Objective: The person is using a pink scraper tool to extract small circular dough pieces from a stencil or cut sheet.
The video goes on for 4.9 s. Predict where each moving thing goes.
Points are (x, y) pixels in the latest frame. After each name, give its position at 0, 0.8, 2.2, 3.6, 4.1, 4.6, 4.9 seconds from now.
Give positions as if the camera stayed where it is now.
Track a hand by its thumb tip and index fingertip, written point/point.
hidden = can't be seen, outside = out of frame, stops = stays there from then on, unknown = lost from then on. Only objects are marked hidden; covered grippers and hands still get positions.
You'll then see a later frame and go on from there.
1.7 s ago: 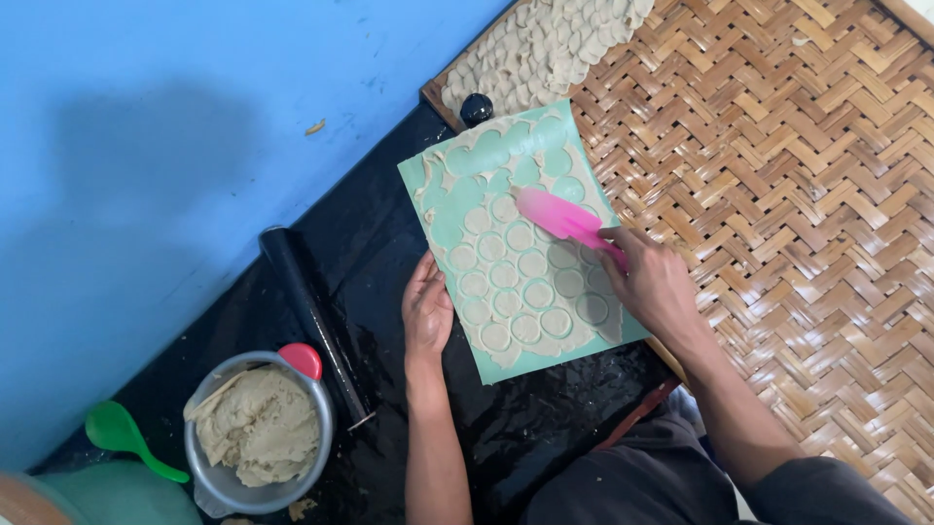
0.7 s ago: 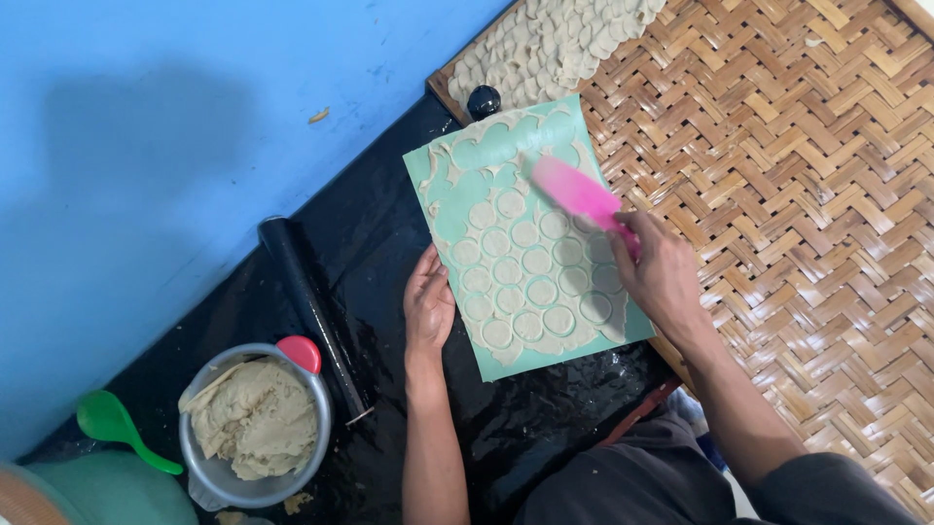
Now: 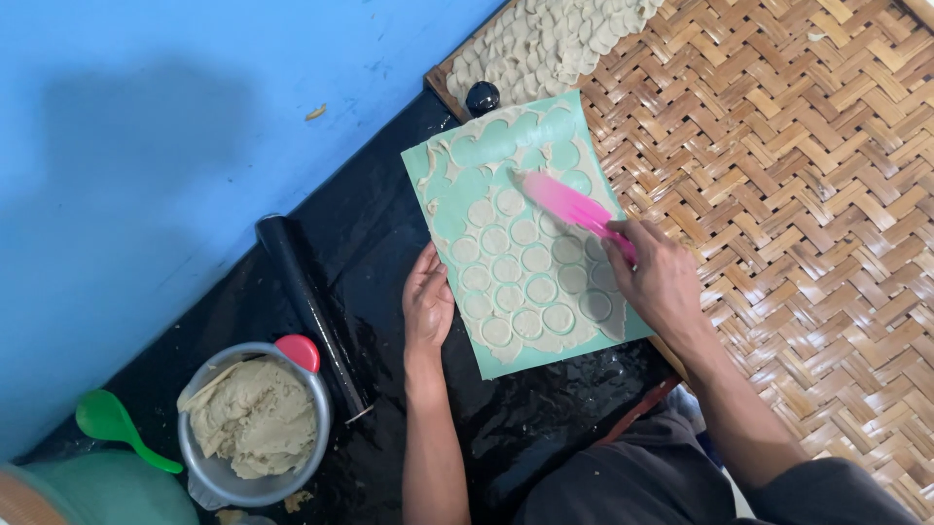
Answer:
pink plastic scraper: (572, 206) (560, 223) (640, 127) (550, 213) (529, 209) (553, 220) (535, 233)
small round dough piece: (511, 201) (511, 201) (601, 94) hidden hidden hidden hidden
right hand: (604, 242)/(611, 230) (606, 251)/(604, 237) (656, 178)/(652, 179) (592, 244)/(591, 228) (564, 243)/(565, 227) (592, 255)/(601, 240) (578, 266)/(582, 249)

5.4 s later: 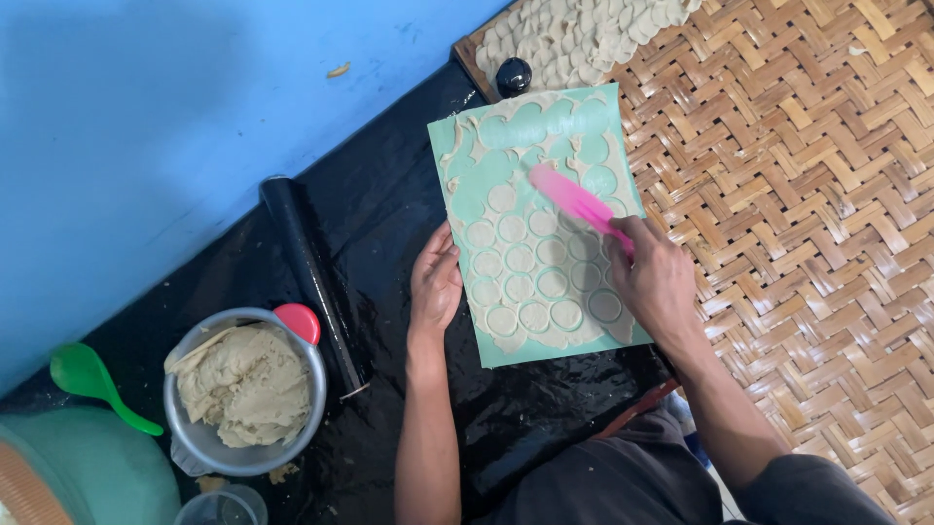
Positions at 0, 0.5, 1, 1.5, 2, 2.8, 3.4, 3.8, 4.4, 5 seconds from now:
pink plastic scraper: (578, 201) (569, 204) (581, 176) (561, 204) (544, 211) (686, 90) (711, 51) (649, 118) (599, 203) (568, 229)
mint green sheet with cut dough: (539, 226) (537, 224) (538, 226) (538, 226) (538, 223) (545, 229) (549, 230) (529, 230) (477, 260) (453, 284)
small round dough piece: (502, 197) (502, 197) (502, 197) (502, 197) (494, 199) (655, 52) (670, 28) hidden hidden hidden
left hand: (456, 248)/(459, 217) (455, 247)/(459, 218) (455, 248)/(459, 218) (455, 247)/(459, 218) (454, 246)/(458, 217) (457, 251)/(460, 220) (460, 251)/(465, 220) (446, 262)/(443, 232) (389, 315)/(392, 279) (371, 344)/(368, 304)
right hand: (609, 240)/(615, 228) (604, 242)/(613, 226) (606, 221)/(614, 206) (596, 237)/(600, 221) (585, 246)/(584, 240) (697, 133)/(702, 134) (725, 99)/(739, 80) (670, 166)/(679, 150) (633, 238)/(644, 220) (599, 256)/(609, 240)

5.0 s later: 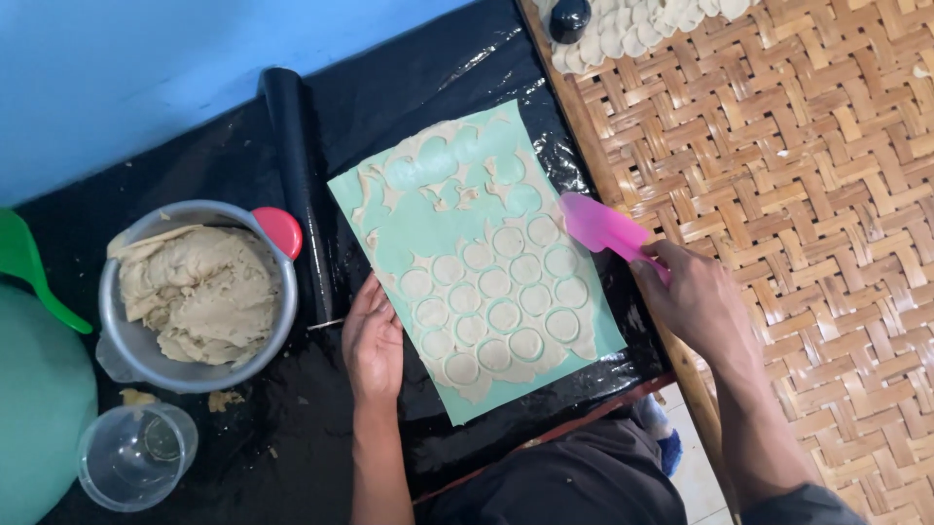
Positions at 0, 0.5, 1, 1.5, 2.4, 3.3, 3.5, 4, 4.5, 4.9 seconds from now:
pink plastic scraper: (609, 230) (578, 200) (496, 204) (572, 182) (526, 129) (295, 266) (409, 131) (558, 118) (500, 214) (460, 227)
mint green sheet with cut dough: (479, 262) (483, 270) (485, 266) (490, 269) (482, 283) (466, 329) (485, 344) (471, 235) (454, 203) (459, 197)
left hand: (383, 306)/(384, 264) (390, 311)/(388, 271) (393, 300)/(393, 261) (393, 303)/(395, 266) (344, 321)/(364, 290) (319, 291)/(413, 273) (407, 310)/(431, 289) (400, 278)/(391, 230) (386, 258)/(380, 237) (388, 257)/(377, 234)
right hand: (637, 264)/(647, 250) (619, 233)/(619, 224) (564, 241)/(546, 209) (605, 227)/(613, 202) (540, 192)/(547, 185) (384, 266)/(376, 245) (480, 201)/(482, 188) (607, 186)/(591, 189) (552, 264)/(548, 237) (510, 275)/(505, 241)

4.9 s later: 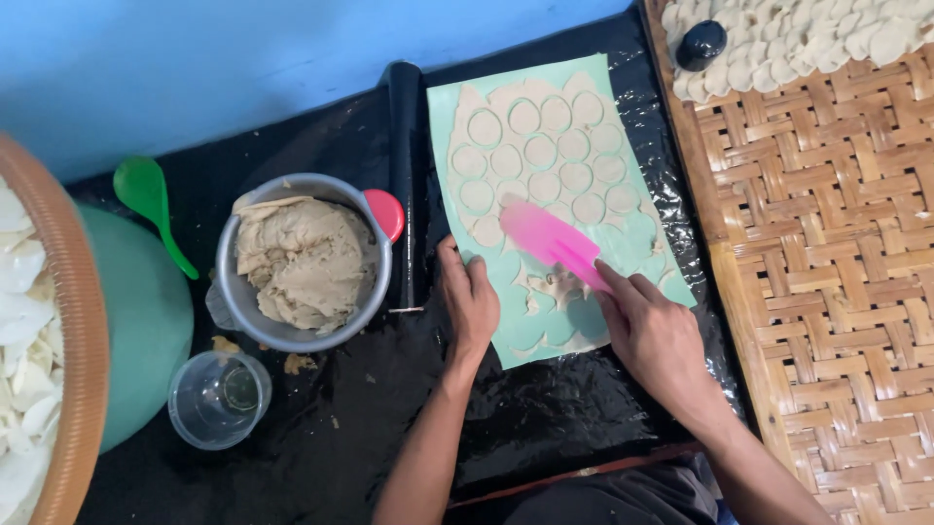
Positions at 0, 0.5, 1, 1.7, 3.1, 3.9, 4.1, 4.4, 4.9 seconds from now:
pink plastic scraper: (556, 242) (553, 242) (543, 247) (550, 236) (513, 215) (553, 229) (553, 228) (550, 227) (546, 226)
right hand: (600, 299)/(599, 263) (597, 297)/(595, 268) (594, 298)/(585, 275) (596, 289)/(595, 259) (560, 271)/(552, 235) (601, 279)/(599, 253) (604, 280)/(600, 250) (602, 272)/(597, 246) (599, 261)/(591, 236)

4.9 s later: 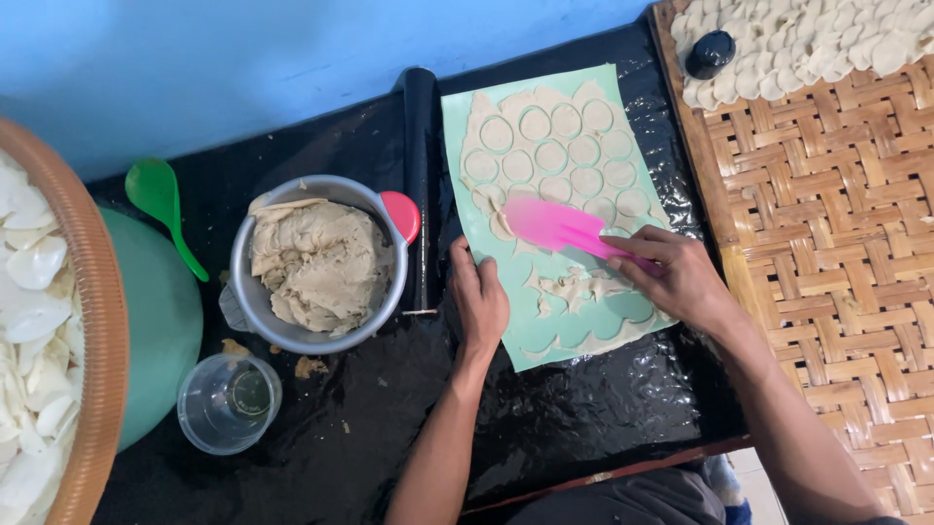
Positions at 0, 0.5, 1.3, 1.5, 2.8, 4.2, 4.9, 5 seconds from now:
pink plastic scraper: (560, 227) (540, 288) (613, 260) (613, 241) (583, 247) (746, 164) (612, 243) (607, 251)
left hand: (486, 258)/(480, 236) (467, 248)/(475, 228) stops
right hand: (615, 263)/(606, 237) (622, 341)/(592, 295) (665, 316)/(658, 283) (661, 305)/(658, 269) (643, 302)/(635, 279) (773, 235)/(789, 199) (660, 301)/(658, 268) (661, 305)/(657, 273)

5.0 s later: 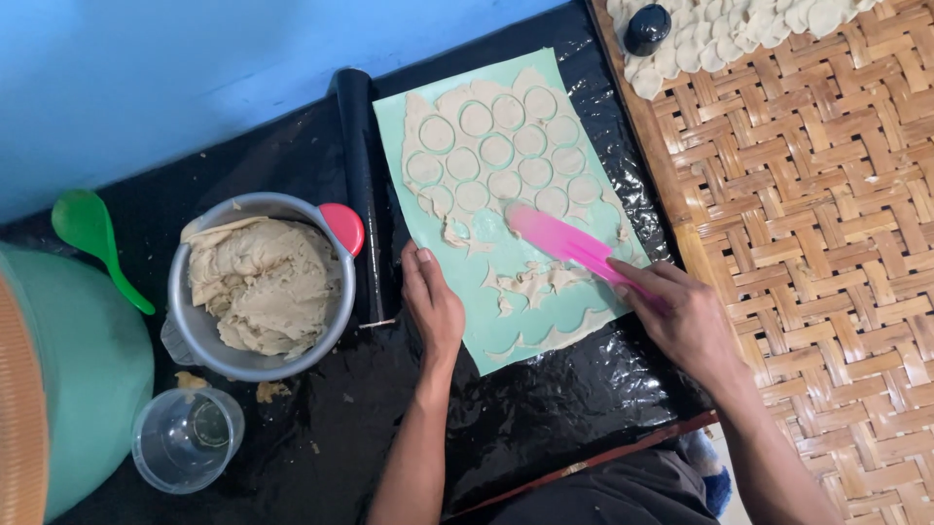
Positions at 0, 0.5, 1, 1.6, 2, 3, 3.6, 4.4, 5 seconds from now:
pink plastic scraper: (565, 242) (540, 285) (583, 232) (566, 267) (609, 236) (579, 227) (572, 227) (712, 123) (711, 108)
mint green sheet with cut dough: (514, 211) (515, 212) (513, 214) (513, 211) (513, 214) (515, 214) (513, 214) (536, 222) (530, 220)
small round dough piece: (519, 217) (519, 217) (519, 217) (519, 217) (519, 217) (519, 217) (518, 215) (672, 85) hidden
left hand: (424, 252)/(427, 234) (425, 252)/(428, 234) (424, 253)/(427, 234) (424, 252)/(428, 234) (424, 253)/(428, 235) (425, 254)/(429, 235) (424, 252)/(429, 233) (437, 244)/(446, 229) (427, 240)/(437, 225)
right hand: (623, 291)/(615, 259) (620, 324)/(594, 291) (637, 290)/(634, 255) (632, 304)/(616, 272) (659, 293)/(661, 265) (625, 274)/(627, 248) (623, 276)/(618, 254) (738, 180)/(741, 165) (736, 183)/(736, 149)

